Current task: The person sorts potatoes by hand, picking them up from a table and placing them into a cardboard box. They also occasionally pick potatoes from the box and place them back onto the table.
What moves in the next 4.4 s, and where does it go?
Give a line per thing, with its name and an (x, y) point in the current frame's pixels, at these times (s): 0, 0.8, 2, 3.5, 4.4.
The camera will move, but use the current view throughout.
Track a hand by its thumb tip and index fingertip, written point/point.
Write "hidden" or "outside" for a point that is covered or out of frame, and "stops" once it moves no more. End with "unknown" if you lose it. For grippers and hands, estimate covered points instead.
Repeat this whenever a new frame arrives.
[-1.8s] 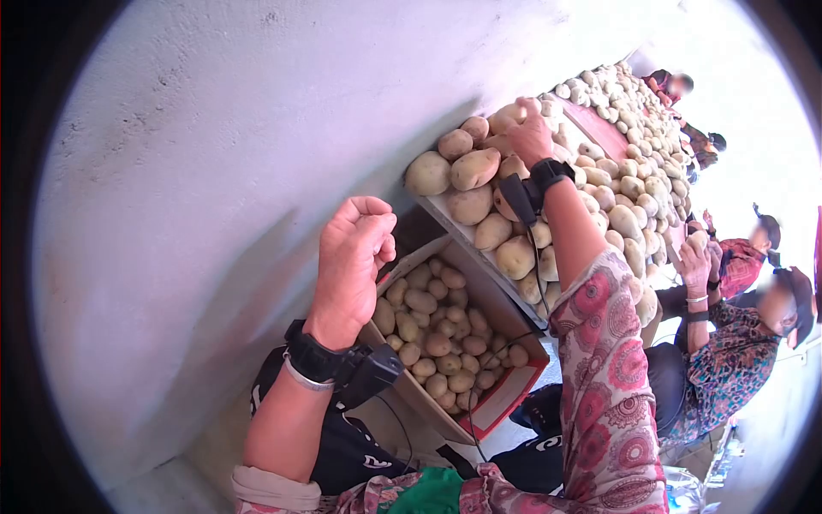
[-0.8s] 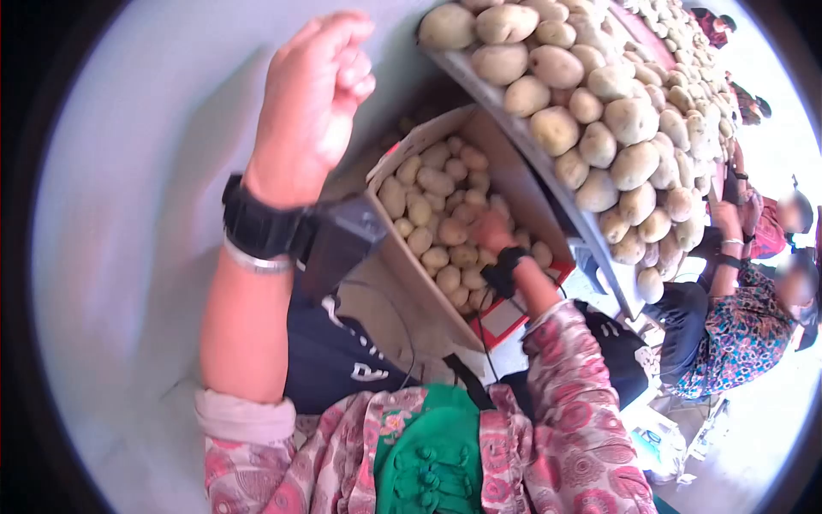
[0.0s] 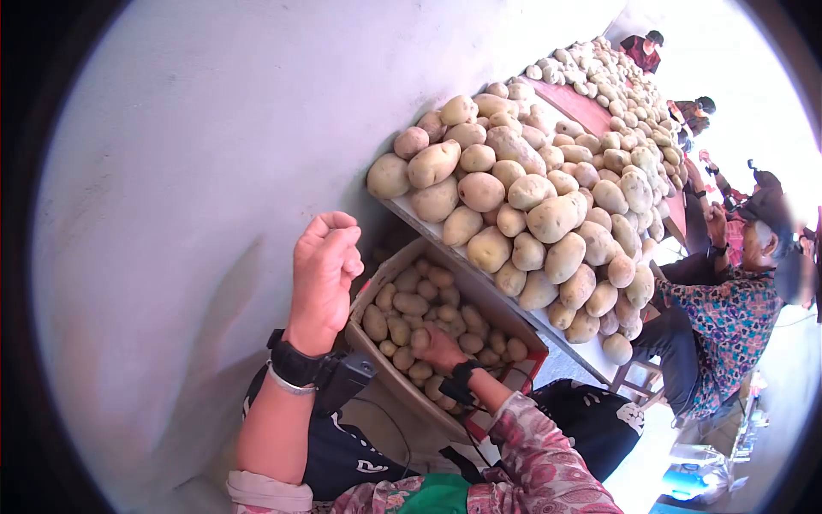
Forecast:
pinkish tan potato: (420, 339) (443, 134) stops
left hand: (355, 227)/(347, 221) (341, 240)/(336, 235) (382, 233)/(379, 228) (333, 203)/(321, 183) (462, 274)/(462, 269)
right hand: (415, 351)/(425, 324) (443, 149)/(453, 120) (440, 388)/(437, 374) (494, 160)/(498, 123) (439, 317)/(430, 298)

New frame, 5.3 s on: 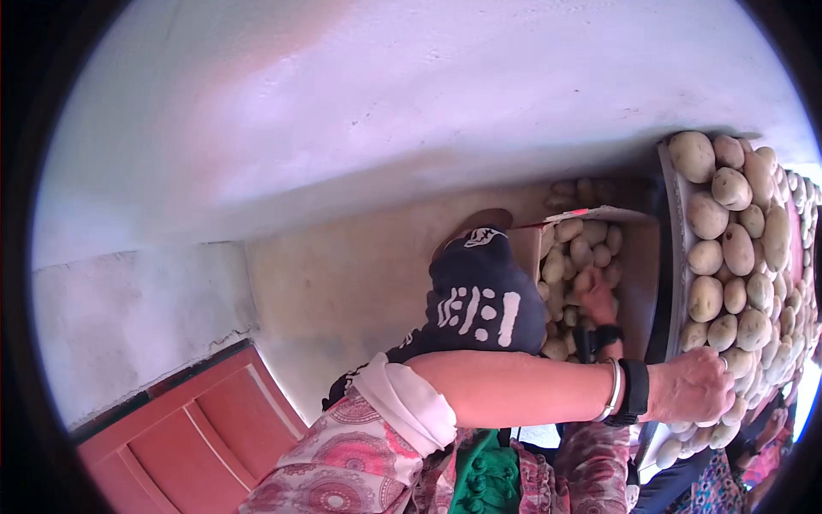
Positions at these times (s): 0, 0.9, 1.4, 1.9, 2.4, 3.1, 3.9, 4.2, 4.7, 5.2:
pale yellow potato: hidden hidden hidden (583, 330) (722, 421) (782, 308) hidden hidden hidden hidden
oval tan potato: hidden hidden hidden hidden hidden hidden hidden (730, 271) (770, 376) (767, 345)
left hand: (709, 400)/(707, 393) (700, 425)/(699, 416) (696, 422)/(695, 415) (715, 422)/(714, 418) (740, 232)/(738, 210) (730, 180)/(720, 149) (744, 306)/(740, 314) (758, 264)/(760, 286) (741, 265)/(740, 258) (748, 213)/(748, 208)
right hand: (597, 268)/(611, 244) (556, 312)/(565, 287) (531, 334)/(534, 311) (574, 347)/(582, 320) (708, 438)/(732, 412) (780, 312)/(791, 302) (770, 296)/(780, 261) (742, 340)/(783, 301) (767, 390)/(791, 377) (778, 345)/(792, 336)

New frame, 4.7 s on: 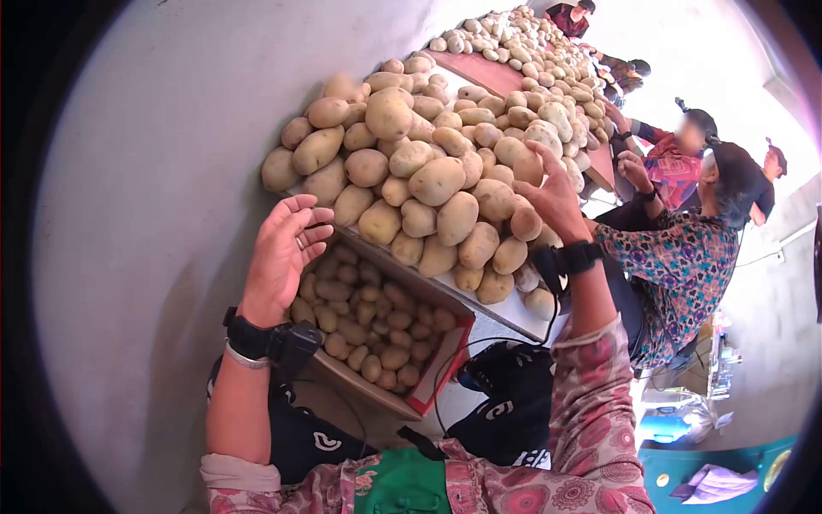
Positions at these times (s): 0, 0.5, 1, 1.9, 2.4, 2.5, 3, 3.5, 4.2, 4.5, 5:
oval tan potato: (528, 167) (511, 157) (517, 143) stops
small yellowish potato: hidden hidden hidden hidden hidden hidden (399, 222) (331, 144) (321, 147) (331, 152) (395, 176)
oblong pinkish potato: hidden hidden hidden hidden hidden hidden (374, 262) (405, 199) (440, 94) stops
left hand: (301, 207)/(311, 198) (310, 158)/(317, 151) (278, 131)/(283, 125) (335, 134)/(336, 128) (355, 145)/(356, 139) (348, 144)/(350, 139) (401, 228)/(408, 209) (333, 143)/(329, 138) (325, 148)/(322, 137) (332, 150)/(335, 140) (385, 169)/(394, 160)
right hand: (518, 181)/(531, 142) (501, 148)/(511, 125) (419, 278)/(413, 268) (373, 255)/(378, 248) (348, 303)/(353, 292) (343, 307)/(351, 298) (416, 217)/(382, 224) (432, 178)/(418, 162) (447, 100)/(437, 87) (423, 87)/(420, 70) (390, 184)/(396, 147)

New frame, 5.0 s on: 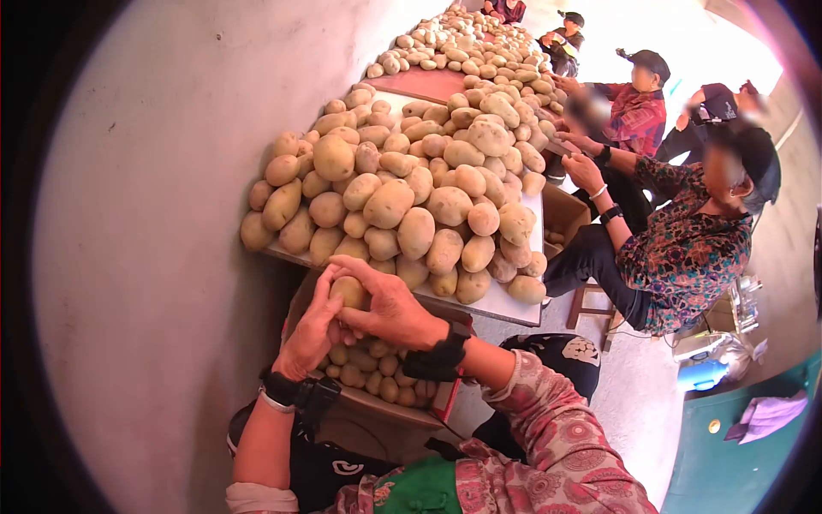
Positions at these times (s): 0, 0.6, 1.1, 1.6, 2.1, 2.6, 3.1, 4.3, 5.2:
small yellowish potato: (348, 294) (436, 166) hidden hidden hidden hidden hidden hidden hidden
smooth tan potato: hidden hidden hidden hidden hidden hidden (385, 346) (431, 162) (439, 168)
left hand: (335, 292)/(343, 266) (316, 279)/(315, 267) (312, 285)/(315, 275) (273, 274)/(278, 262) (272, 267)/(273, 259) (286, 269)/(287, 260) (274, 280)/(275, 272) (265, 280)/(265, 269) (242, 272)/(245, 263)
right hand: (344, 312)/(337, 267) (440, 165)/(438, 152) (435, 164)/(433, 164) (434, 331)/(424, 325) (419, 323)/(423, 321) (420, 332)/(424, 324) (384, 360)/(365, 337) (435, 170)/(433, 158) (413, 347)/(415, 348)

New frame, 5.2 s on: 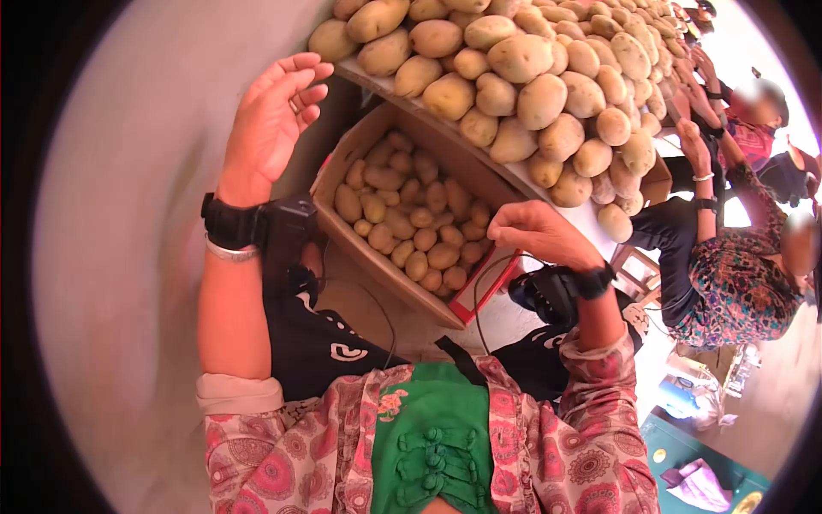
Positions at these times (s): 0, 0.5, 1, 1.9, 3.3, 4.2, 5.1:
elongated beige potato: hidden hidden hidden (434, 264) (642, 115) (641, 117) (644, 122)
left hand: (305, 71)/(314, 63) (282, 81)/(287, 68) (275, 68)/(273, 56) (319, 61)/(317, 48) (379, 76)/(377, 62) (391, 78)/(391, 69) (295, 85)/(291, 69)
right hand: (498, 238)/(496, 239) (435, 217)/(433, 199) (383, 184)/(379, 177) (455, 284)/(436, 236) (661, 136)/(675, 112) (656, 122)/(669, 106) (473, 244)/(467, 233)

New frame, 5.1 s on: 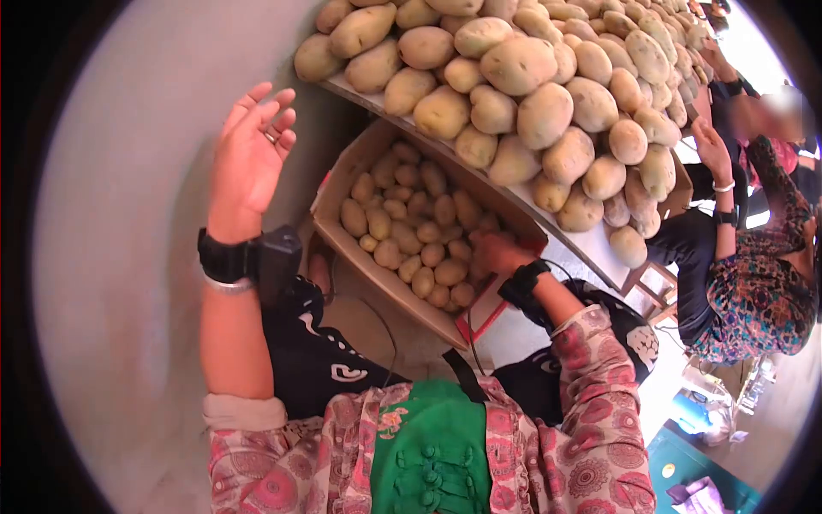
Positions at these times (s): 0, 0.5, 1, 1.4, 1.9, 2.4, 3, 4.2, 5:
elongated pale potato: hidden hidden hidden (429, 244) (662, 92) (625, 90) (636, 90) stops
long tan potato: (467, 211) (467, 211) (467, 211) (467, 211) (467, 211) (467, 211) (467, 211) (436, 231) outside
left hand: (270, 103)/(269, 86) (248, 106)/(251, 90) (264, 93)/(267, 81) (274, 90)/(276, 74) (250, 100)/(252, 83) (244, 99)/(249, 82) (236, 109)/(239, 89) (269, 89)/(272, 70) (247, 82)/(251, 68)
right hand: (476, 256)/(471, 245) (439, 211)/(439, 208) (429, 208)/(439, 200) (419, 255)/(427, 231) (666, 113)/(686, 75) (633, 96)/(642, 86) (473, 238)/(475, 237) (447, 274)/(422, 198) outside

